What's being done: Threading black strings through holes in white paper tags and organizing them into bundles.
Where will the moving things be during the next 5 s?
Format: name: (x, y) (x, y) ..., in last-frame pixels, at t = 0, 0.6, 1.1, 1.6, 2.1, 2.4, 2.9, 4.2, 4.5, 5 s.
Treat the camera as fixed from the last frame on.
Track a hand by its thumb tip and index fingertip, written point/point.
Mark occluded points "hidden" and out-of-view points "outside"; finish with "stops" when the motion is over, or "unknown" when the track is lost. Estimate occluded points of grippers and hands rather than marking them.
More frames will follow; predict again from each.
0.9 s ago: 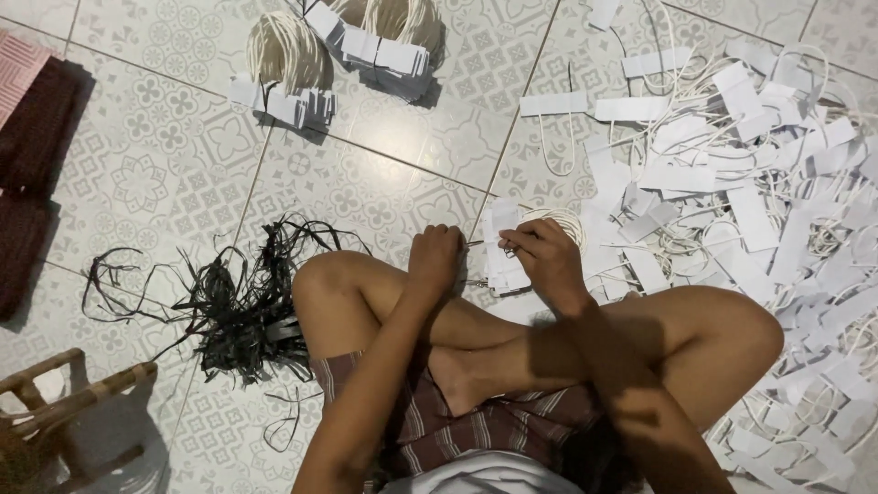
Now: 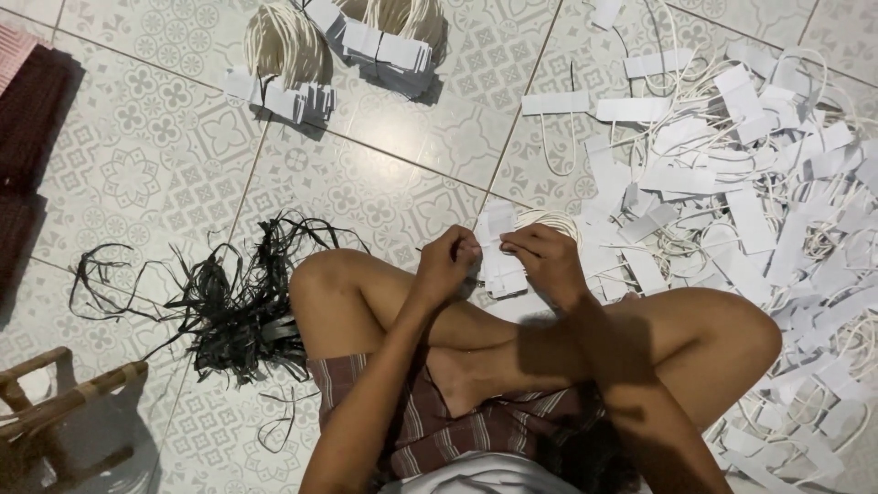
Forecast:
left hand: (475, 252)/(477, 247) (484, 234)/(495, 228) (484, 240)/(483, 224) (494, 253)/(490, 236) (486, 238)/(485, 221) (493, 235)/(490, 221) (497, 236)/(497, 222) (498, 234)/(505, 225) (497, 234)/(505, 233) (491, 231)/(498, 233)
right hand: (507, 245)/(501, 240) (508, 245)/(502, 237) (499, 235)/(497, 233) (505, 231)/(512, 226) (503, 232)/(506, 224) (505, 232)/(506, 225) (504, 232)/(505, 225) (507, 237)/(521, 230) (502, 238)/(517, 231) (507, 245)/(505, 231)

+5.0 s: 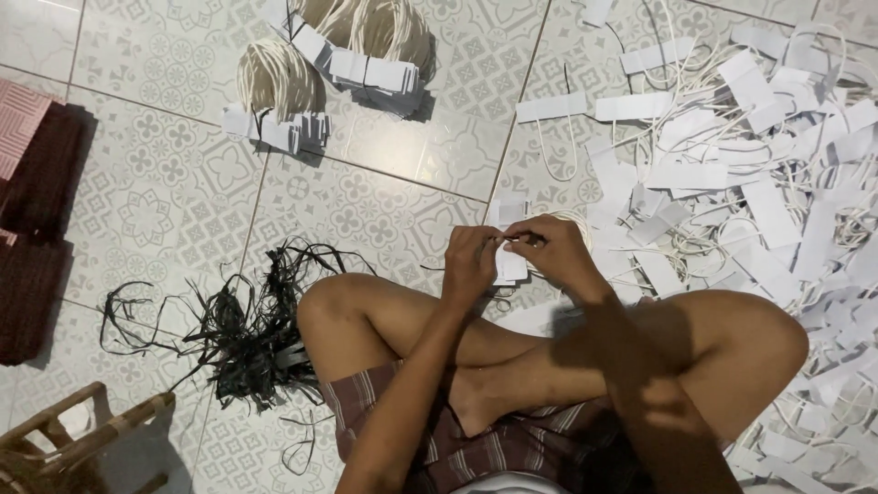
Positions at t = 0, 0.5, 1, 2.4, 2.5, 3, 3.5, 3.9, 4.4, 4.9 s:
left hand: (495, 237)/(502, 239) (499, 239)/(504, 239) (495, 236)/(494, 234) (494, 236)/(494, 236) (492, 238)/(492, 238) (495, 237)/(492, 240) (482, 249)/(492, 246) (488, 247)/(490, 243) (484, 245)/(487, 243) (492, 254)/(487, 254)
right hand: (513, 249)/(509, 235) (517, 232)/(510, 229) (509, 239)/(505, 240) (507, 231)/(506, 238) (506, 231)/(505, 237) (498, 239)/(496, 237) (498, 238)/(498, 240) (497, 239)/(498, 243) (506, 243)/(506, 249) (513, 246)/(512, 243)

